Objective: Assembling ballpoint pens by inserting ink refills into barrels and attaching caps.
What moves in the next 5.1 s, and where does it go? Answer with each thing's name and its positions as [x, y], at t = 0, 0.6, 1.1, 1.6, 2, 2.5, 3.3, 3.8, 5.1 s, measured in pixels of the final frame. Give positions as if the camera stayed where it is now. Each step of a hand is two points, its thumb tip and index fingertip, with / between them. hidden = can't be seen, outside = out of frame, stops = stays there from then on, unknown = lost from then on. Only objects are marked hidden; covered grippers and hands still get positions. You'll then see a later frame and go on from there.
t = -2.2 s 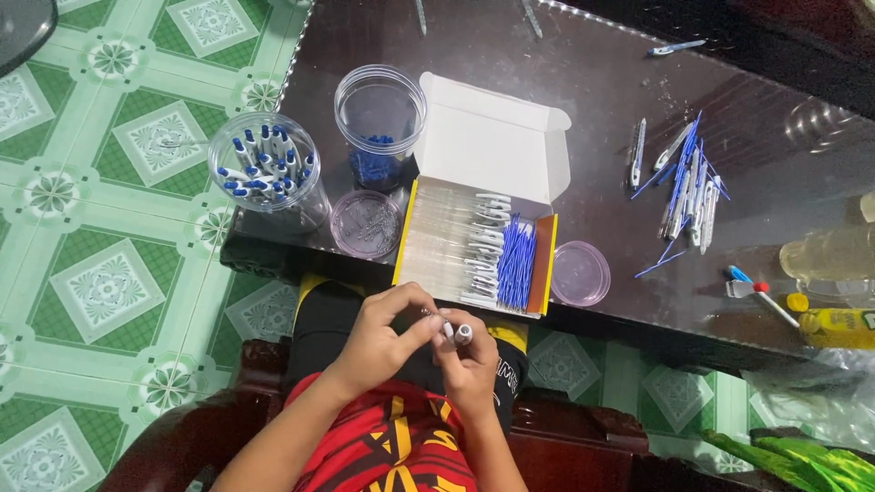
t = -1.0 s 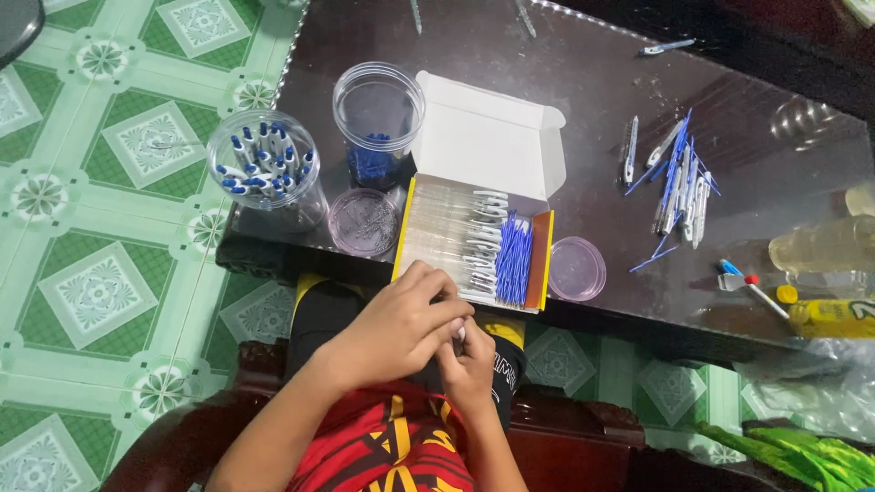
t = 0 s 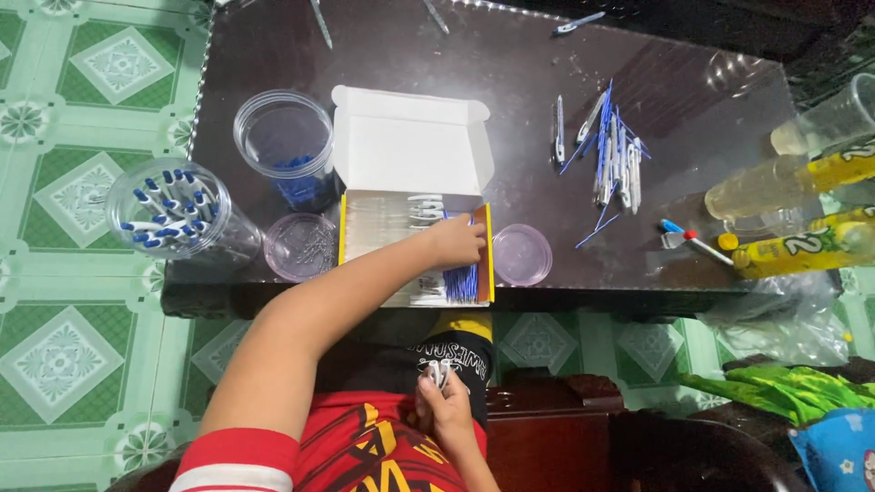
pair of white and clear pen barrels: [437, 374] [438, 346] [464, 297] [444, 270] [443, 269] [405, 278] [399, 271] [386, 276] [409, 238]
pair of thin blue ink refills: hidden hidden [459, 247] [395, 221] [395, 215] [375, 257] [372, 249] [350, 236] [363, 134]
left hand: [456, 259]/[466, 257] [466, 254]/[465, 257] [427, 235]/[424, 250] [360, 206]/[358, 216] [357, 191]/[351, 202] [355, 239]/[327, 235] [333, 234]/[326, 246] [294, 212]/[293, 224] [390, 205]/[400, 200]
right hand: [421, 377]/[424, 383] [422, 345]/[428, 355] [451, 305]/[442, 290] [426, 272]/[420, 267] [427, 272]/[420, 266] [390, 285]/[400, 299] [382, 278]/[377, 277] [367, 287]/[368, 291] [395, 241]/[388, 241]

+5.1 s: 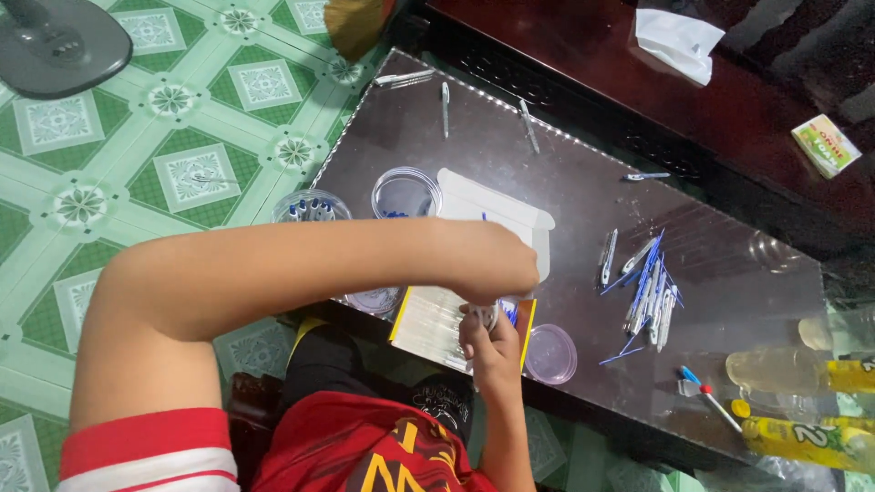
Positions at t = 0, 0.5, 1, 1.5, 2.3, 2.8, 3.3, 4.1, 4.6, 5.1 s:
pair of white and clear pen barrels: [483, 316] [462, 332] [488, 309] [428, 315] [367, 320] [364, 317] [379, 309] [417, 336] [430, 341] [439, 383]
pair of thin blue ink refills: [485, 232] [462, 243] hidden hidden hidden hidden hidden hidden hidden hidden
blue plastic pen cap: hidden hidden hidden hidden hidden hidden [428, 191] [472, 317] [495, 318] [515, 359]
blue plastic pen cap: hidden hidden hidden hidden hidden hidden [439, 188] [502, 303] [466, 320] [495, 340]
left hand: [487, 289]/[495, 288] [456, 312]/[463, 311] [458, 325]/[448, 302] [423, 337]/[434, 301] [369, 335]/[384, 331] [368, 334]/[380, 327] [378, 332]/[392, 327] [415, 342]/[426, 342] [422, 351]/[429, 351] [406, 386]/[419, 373]
right hand: [472, 315]/[463, 312] [448, 313]/[441, 332] [480, 313]/[463, 310] [416, 321]/[403, 314] [415, 227]/[417, 230] [409, 217]/[409, 225] [428, 197]/[428, 188] [497, 307]/[487, 307] [502, 317]/[490, 318] [519, 364]/[514, 356]

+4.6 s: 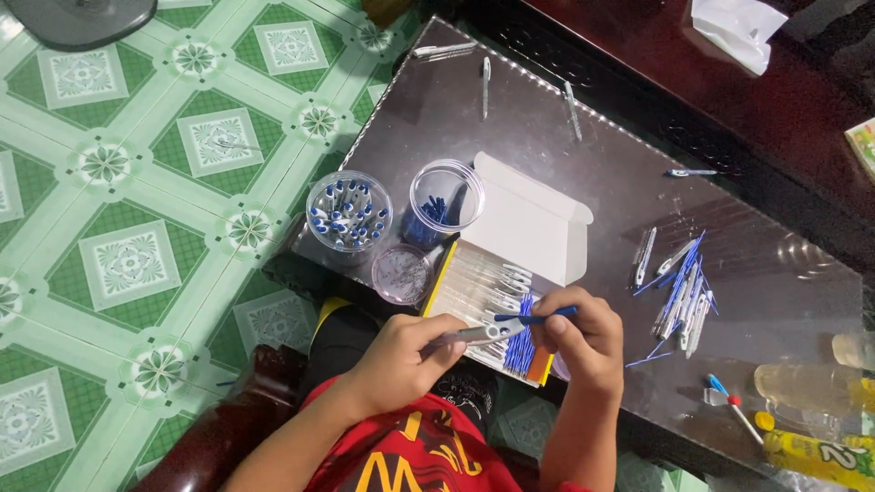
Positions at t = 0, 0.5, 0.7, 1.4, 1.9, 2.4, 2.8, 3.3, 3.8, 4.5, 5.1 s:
pair of white and clear pen barrels: [472, 335] [483, 381] [487, 390] [501, 403] [507, 411] [513, 424] [510, 411] [514, 416] [512, 394] [504, 356] [507, 358]
blue plastic pen cap: [544, 317] [567, 364] [565, 374] [562, 391] [563, 402] [574, 420] [570, 406] [573, 416] [563, 386] [550, 341] [548, 346]
blue plastic pen cap: [513, 317] [546, 342] [549, 349] [540, 357] [534, 372] [547, 391] [632, 384] [586, 435] [616, 401] [600, 374] [561, 369]
left hand: [463, 345]/[469, 344] [449, 381]/[463, 369] [449, 390]/[470, 381] [455, 396]/[470, 393] [456, 400]/[470, 400] [453, 412]/[468, 413] [460, 402]/[477, 403] [469, 410]/[478, 412] [477, 392]/[473, 392] [468, 365]/[472, 362] [468, 368]/[472, 362]
right hand: [553, 318]/[537, 317] [573, 371]/[564, 360] [574, 373]/[579, 392] [577, 390]/[575, 386] [574, 402]/[569, 398] [593, 427]/[585, 416] [671, 440]/[695, 421] [663, 456]/[648, 445] [632, 411]/[628, 372] [587, 380]/[588, 359] [558, 377]/[546, 360]

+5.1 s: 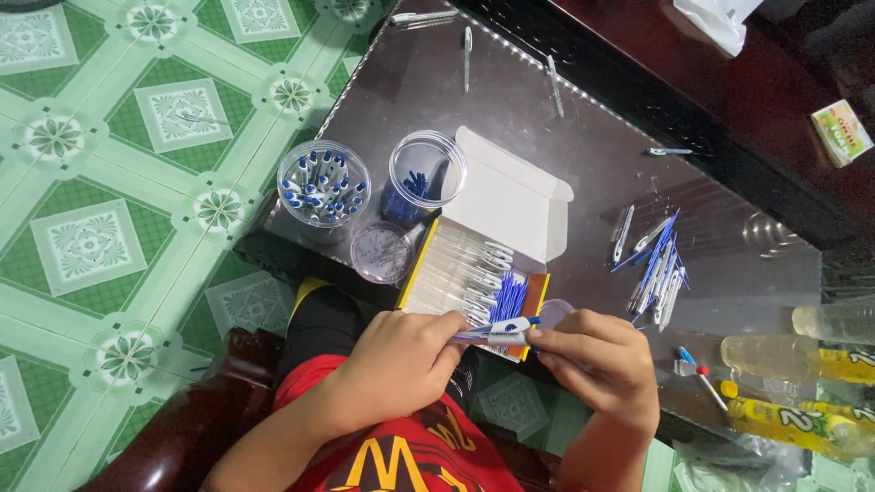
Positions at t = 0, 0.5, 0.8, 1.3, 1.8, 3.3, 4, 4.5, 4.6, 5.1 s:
pair of white and clear pen barrels: [492, 333] [493, 340] [500, 347] [522, 370] [524, 375] [519, 399] [523, 410] [508, 359] [496, 346] [399, 201]
blue plastic pen cap: [533, 321] [535, 327] [540, 336] [584, 383] [586, 393] [583, 432] [587, 448] [564, 372] [551, 353] hidden
blue plastic pen cap: [547, 343] [565, 355] [573, 358] [603, 342] [587, 341] [574, 368] [564, 382] [537, 331] [520, 319] hidden
left hand: [454, 344]/[457, 339] [457, 346]/[467, 337] [464, 353]/[458, 348] [503, 379]/[496, 368] [507, 388]/[496, 378] [494, 411]/[495, 401] [494, 423]/[510, 407] [486, 373]/[502, 361] [480, 362]/[479, 361] [435, 212]/[434, 201]
right hand: [544, 351]/[532, 334] [544, 356]/[553, 354] [542, 363]/[544, 358] [593, 348]/[616, 329] [584, 347]/[621, 322] [571, 374]/[604, 358] [579, 388]/[573, 372] [575, 383]/[519, 325] [528, 360]/[504, 320] [385, 183]/[386, 166]

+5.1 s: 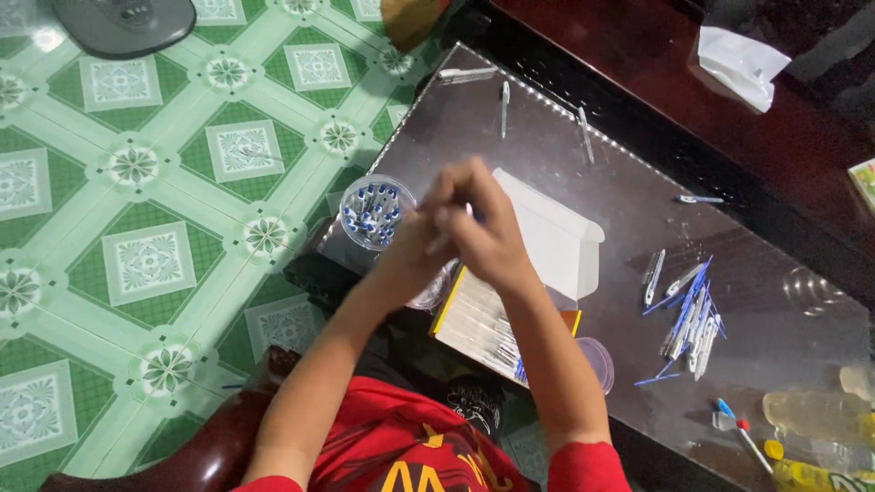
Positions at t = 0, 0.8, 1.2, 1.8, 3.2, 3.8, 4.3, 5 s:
pair of white and clear pen barrels: hidden hidden hidden hidden [399, 340] [391, 298] [385, 289] [389, 296]
left hand: [474, 238]/[473, 229] [387, 195]/[365, 179] [500, 325]/[521, 306] [495, 310]/[517, 291] [411, 348]/[400, 347] [402, 298]/[394, 289] stops
right hand: [436, 208]/[437, 193] [483, 295]/[484, 288] [535, 343]/[544, 328] [526, 337]/[529, 325] [426, 284]/[431, 275] [416, 279]/[414, 277] [413, 276]/[410, 267] [413, 269]/[419, 269]

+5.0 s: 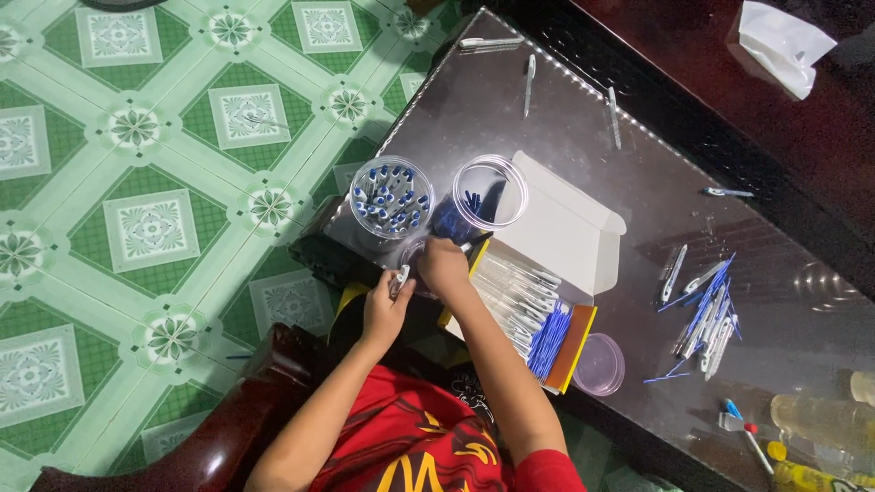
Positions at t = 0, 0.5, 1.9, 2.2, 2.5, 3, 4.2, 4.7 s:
pair of white and clear pen barrels: [398, 283] [424, 294] [498, 368] [499, 371] [501, 367] [489, 351] [494, 366] [493, 367]
pair of thin blue ink refills: hidden hidden hidden hidden hidden hidden [608, 376] [581, 372]
left hand: [413, 280]/[404, 280] [431, 305]/[421, 301] [512, 373]/[506, 372] [512, 375]/[503, 375] [513, 374]/[506, 368] [502, 357]/[490, 354] [509, 376]/[497, 366] [510, 378]/[498, 365]
right hand: [423, 254]/[429, 254] [440, 288]/[440, 285] [528, 372]/[532, 361] [524, 374]/[530, 356] [533, 390]/[534, 357] [548, 340]/[548, 340] [609, 375]/[606, 377] [567, 370]/[568, 371]

